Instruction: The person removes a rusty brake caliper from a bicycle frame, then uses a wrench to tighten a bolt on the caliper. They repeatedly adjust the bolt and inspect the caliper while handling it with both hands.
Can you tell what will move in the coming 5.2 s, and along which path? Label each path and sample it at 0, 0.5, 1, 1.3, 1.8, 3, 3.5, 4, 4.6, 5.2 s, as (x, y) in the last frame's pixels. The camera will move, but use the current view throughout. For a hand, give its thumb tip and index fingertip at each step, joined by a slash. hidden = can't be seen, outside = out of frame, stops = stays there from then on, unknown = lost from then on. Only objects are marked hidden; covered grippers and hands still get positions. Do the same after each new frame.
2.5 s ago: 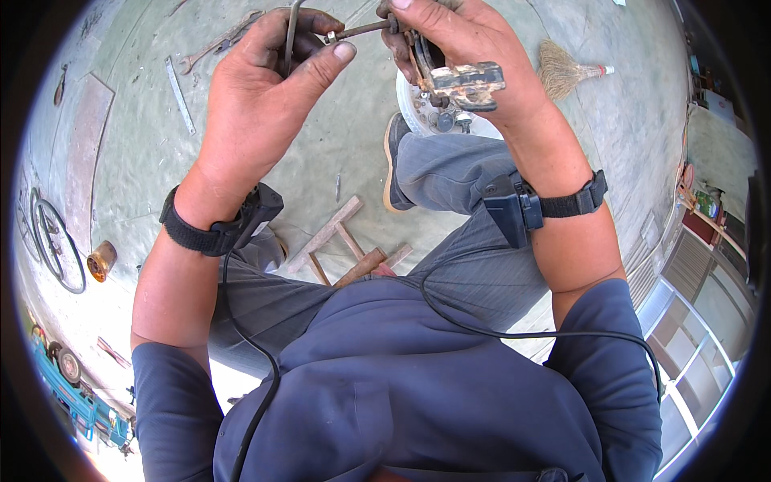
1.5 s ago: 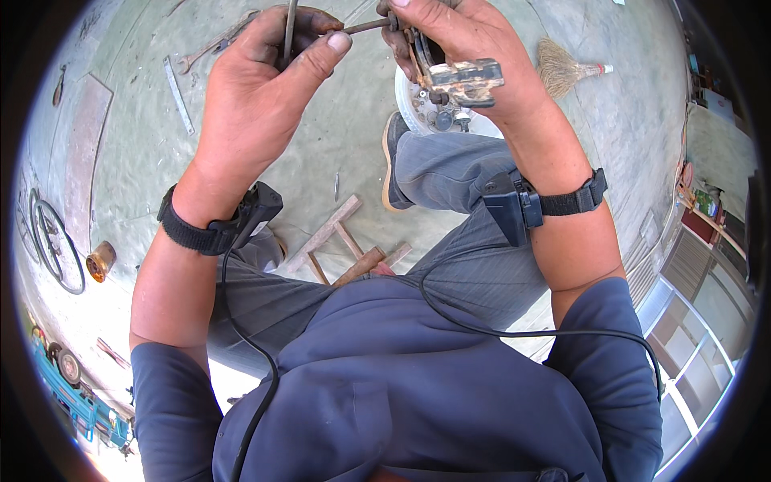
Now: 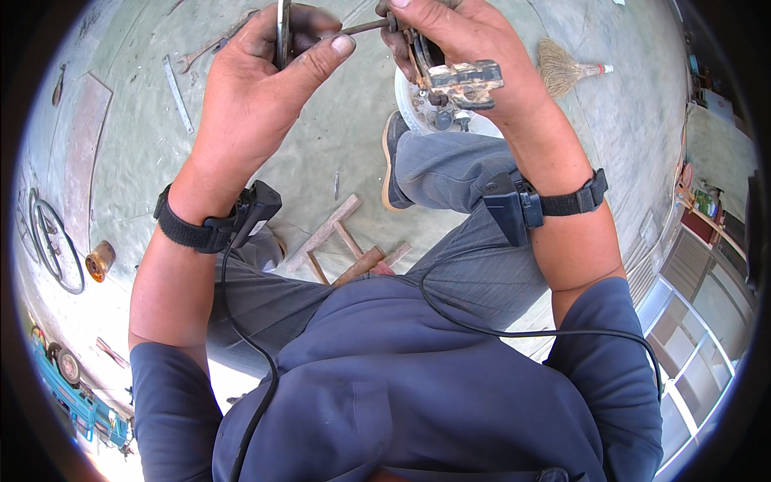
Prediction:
rusty brake caliper: (426, 52) (426, 52) (421, 55) (423, 51) (423, 50) (394, 25) (347, 43) (262, 93) (234, 79) (228, 95)
silver ring wrench: (283, 39) (297, 30) (299, 33) (306, 6) (294, 32) (293, 44) (240, 87) (181, 155) (154, 159) (173, 152)
left hand: (334, 31)/(331, 31) (332, 36)/(336, 48) (333, 37)/(333, 54) (325, 25)/(338, 52) (324, 30)/(330, 50) (318, 47)/(311, 57) (273, 93)/(259, 90) (190, 167)/(193, 175) (165, 171)/(175, 175) (182, 159)/(195, 166)
right hand: outside/(385, 12) outside/(386, 10) outside/(384, 17) outside/(387, 11) outside/(384, 10) outside/(366, 24) (310, 20)/(308, 36) (222, 82)/(235, 84) (199, 69)/(212, 70) (197, 86)/(213, 89)

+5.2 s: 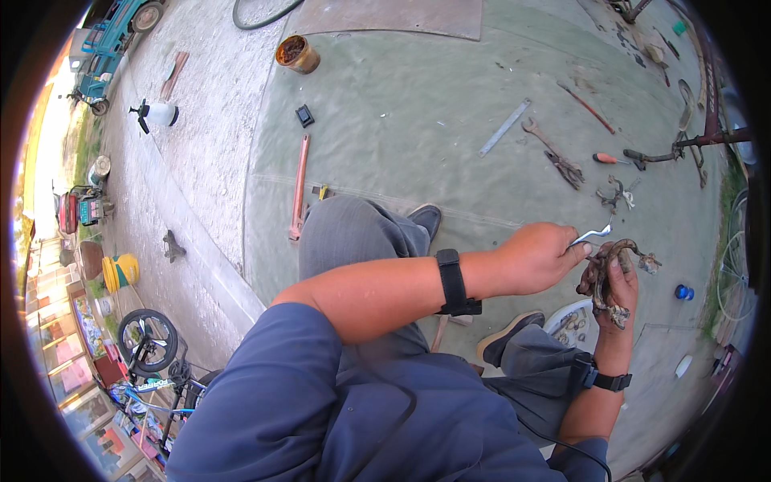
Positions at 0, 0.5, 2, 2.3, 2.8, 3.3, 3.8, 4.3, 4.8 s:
rusty brake caliper: (608, 274) (611, 280) (615, 276) (617, 276) (606, 274) (614, 272) (627, 269) (629, 262) (623, 260)
silver ring wrench: (577, 241) (580, 242) (566, 226) (558, 220) (555, 216) stops
left hand: (584, 261)/(565, 256) (585, 259)/(565, 259) (581, 234)/(570, 253) (578, 237)/(573, 237) (575, 238)/(575, 228) (575, 240)/(575, 227) (575, 240)/(574, 226) (573, 229)/(572, 224) (568, 231)/(565, 225)
right hand: (615, 255)/(602, 251) (616, 261)/(604, 255) (616, 258)/(606, 254) (620, 259)/(612, 250) (609, 273)/(613, 252) (622, 264)/(622, 246) (640, 256)/(626, 244) (641, 251)/(629, 243) (630, 252)/(621, 242)

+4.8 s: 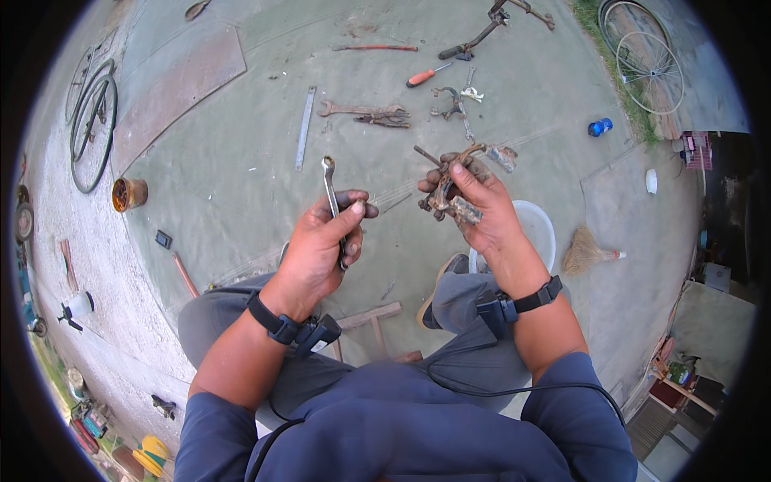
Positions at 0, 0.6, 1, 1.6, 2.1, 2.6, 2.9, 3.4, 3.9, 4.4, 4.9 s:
rusty brake caliper: (458, 177) (448, 189) (558, 221) (604, 356) (618, 215) (613, 238) (612, 224) (608, 212) (611, 113) outside outside
silver ring wrench: (334, 205) (361, 184) (290, 149) (60, 148) (48, 113) hidden hidden hidden (33, 170) hidden hidden
left hand: (359, 206)/(362, 197) (381, 191)/(380, 191) (322, 161)/(320, 160) (73, 163)/(80, 154) (63, 119)/(72, 116) (86, 45)/(95, 44) unknown
right hand: (457, 164)/(444, 160) (442, 178)/(440, 173) (557, 210)/(552, 206) (604, 361)/(604, 360) (632, 210)/(618, 209) (621, 236)/(607, 242) (624, 224)/(608, 229) (614, 211)/(607, 212) (611, 109)/(610, 109) outside outside

